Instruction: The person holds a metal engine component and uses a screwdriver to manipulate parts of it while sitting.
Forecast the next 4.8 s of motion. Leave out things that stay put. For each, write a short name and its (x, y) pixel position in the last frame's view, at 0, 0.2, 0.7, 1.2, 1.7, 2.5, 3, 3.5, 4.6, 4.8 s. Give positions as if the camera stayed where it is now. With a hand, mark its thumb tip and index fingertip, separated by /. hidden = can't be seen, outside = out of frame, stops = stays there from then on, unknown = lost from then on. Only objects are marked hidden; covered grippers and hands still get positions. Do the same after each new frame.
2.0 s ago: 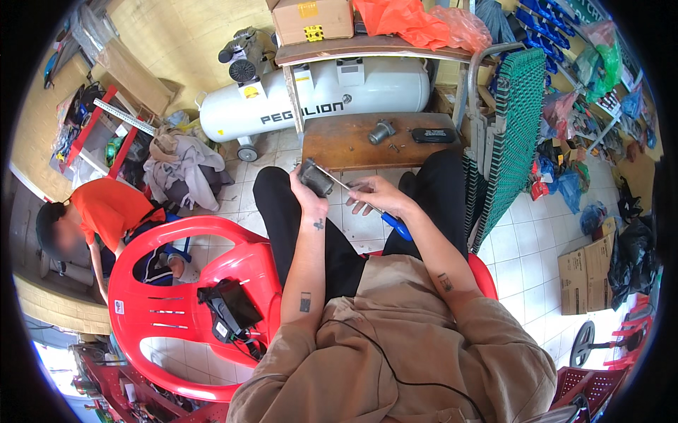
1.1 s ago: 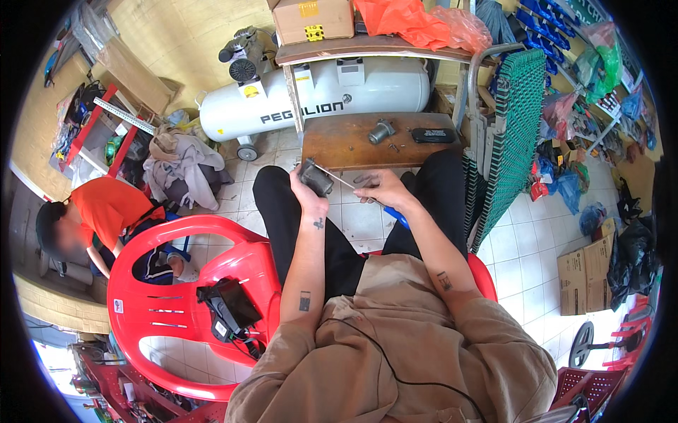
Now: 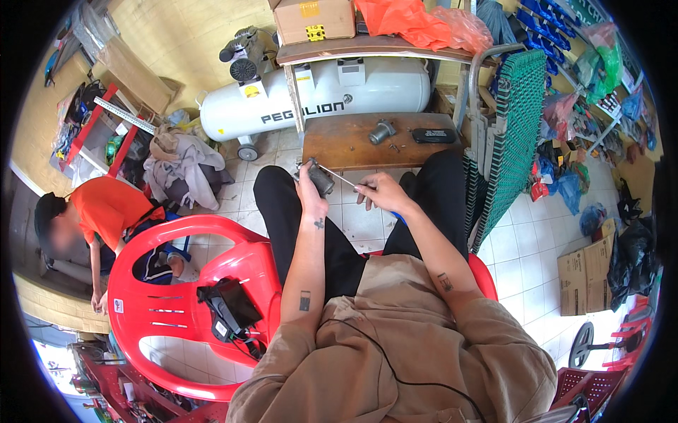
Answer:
dark gray cylindrical metal motor: (320, 179) (320, 178) (320, 179) (321, 178) (319, 181) (323, 184) (327, 187) (333, 188) (344, 187) (345, 187)
long blue-handled screwdriver: (367, 195) (367, 195) (367, 197) (368, 195) (368, 198) (367, 155) (369, 157) (365, 149) (380, 174) (379, 174)
left hand: (307, 162)/(314, 163) (306, 162)/(314, 162) (303, 163)/(313, 163) (305, 163)/(316, 162) (302, 165)/(312, 165) (298, 174)/(318, 168) (308, 181)/(323, 173) (312, 178)/(330, 171) (327, 169)/(344, 171) (329, 169)/(346, 171)
right hand: (357, 188)/(359, 194) (358, 187)/(358, 195) (352, 194)/(358, 193) (355, 189)/(358, 194) (353, 204)/(359, 206) (353, 155)/(363, 151) (356, 152)/(365, 146) (355, 149)/(361, 145) (357, 178)/(358, 174) (355, 179)/(357, 175)

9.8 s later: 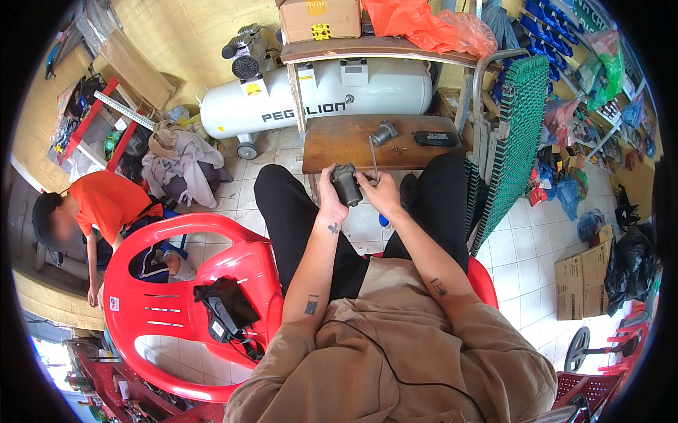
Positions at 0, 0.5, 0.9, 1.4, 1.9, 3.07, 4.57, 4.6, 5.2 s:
dark gray cylindrical metal motor: (345, 185) (345, 185) (345, 185) (345, 185) (345, 185) hidden (323, 179) stops

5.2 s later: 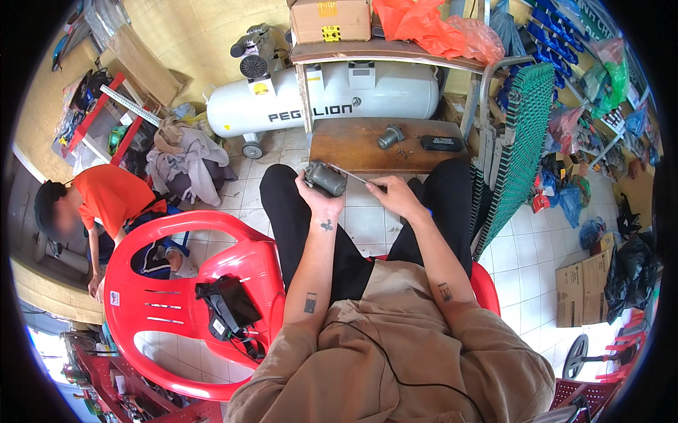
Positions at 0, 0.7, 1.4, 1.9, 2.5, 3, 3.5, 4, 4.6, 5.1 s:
long blue-handled screwdriver: (381, 189) (377, 189) (377, 189) (377, 190) (377, 189) (376, 192) (375, 193) (371, 203) (372, 196) (374, 194)
right hand: (368, 186)/(369, 182) (367, 188)/(368, 183) (367, 192)/(372, 183) (368, 194)/(370, 181) (372, 195)/(373, 179) (372, 196)/(374, 181) (369, 198)/(369, 186) (362, 202)/(360, 191) (364, 200)/(364, 187) (366, 196)/(367, 184)

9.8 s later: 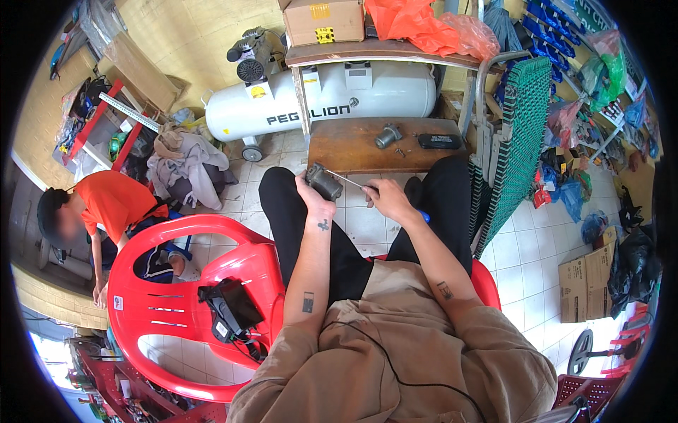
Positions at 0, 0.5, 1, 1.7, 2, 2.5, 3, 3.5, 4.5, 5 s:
long blue-handled screwdriver: (375, 195) (375, 196) (375, 197) (375, 196) (375, 196) (375, 197) (375, 197) (375, 196) (385, 179) (382, 183)
left hand: (302, 171)/(318, 167) (302, 171)/(318, 169) (303, 172)/(318, 169) (302, 172)/(318, 170) (303, 171)/(318, 169) (302, 172)/(319, 169) (302, 172)/(319, 170) (303, 172)/(318, 170) (319, 167)/(331, 168) (316, 169)/(328, 169)
right hand: (366, 189)/(366, 192) (365, 190)/(364, 193) (362, 191)/(365, 191) (362, 192)/(364, 193) (362, 192)/(363, 193) (362, 191)/(364, 193) (362, 192)/(363, 193) (362, 192)/(363, 192) (376, 169)/(372, 167) (377, 187)/(379, 182)

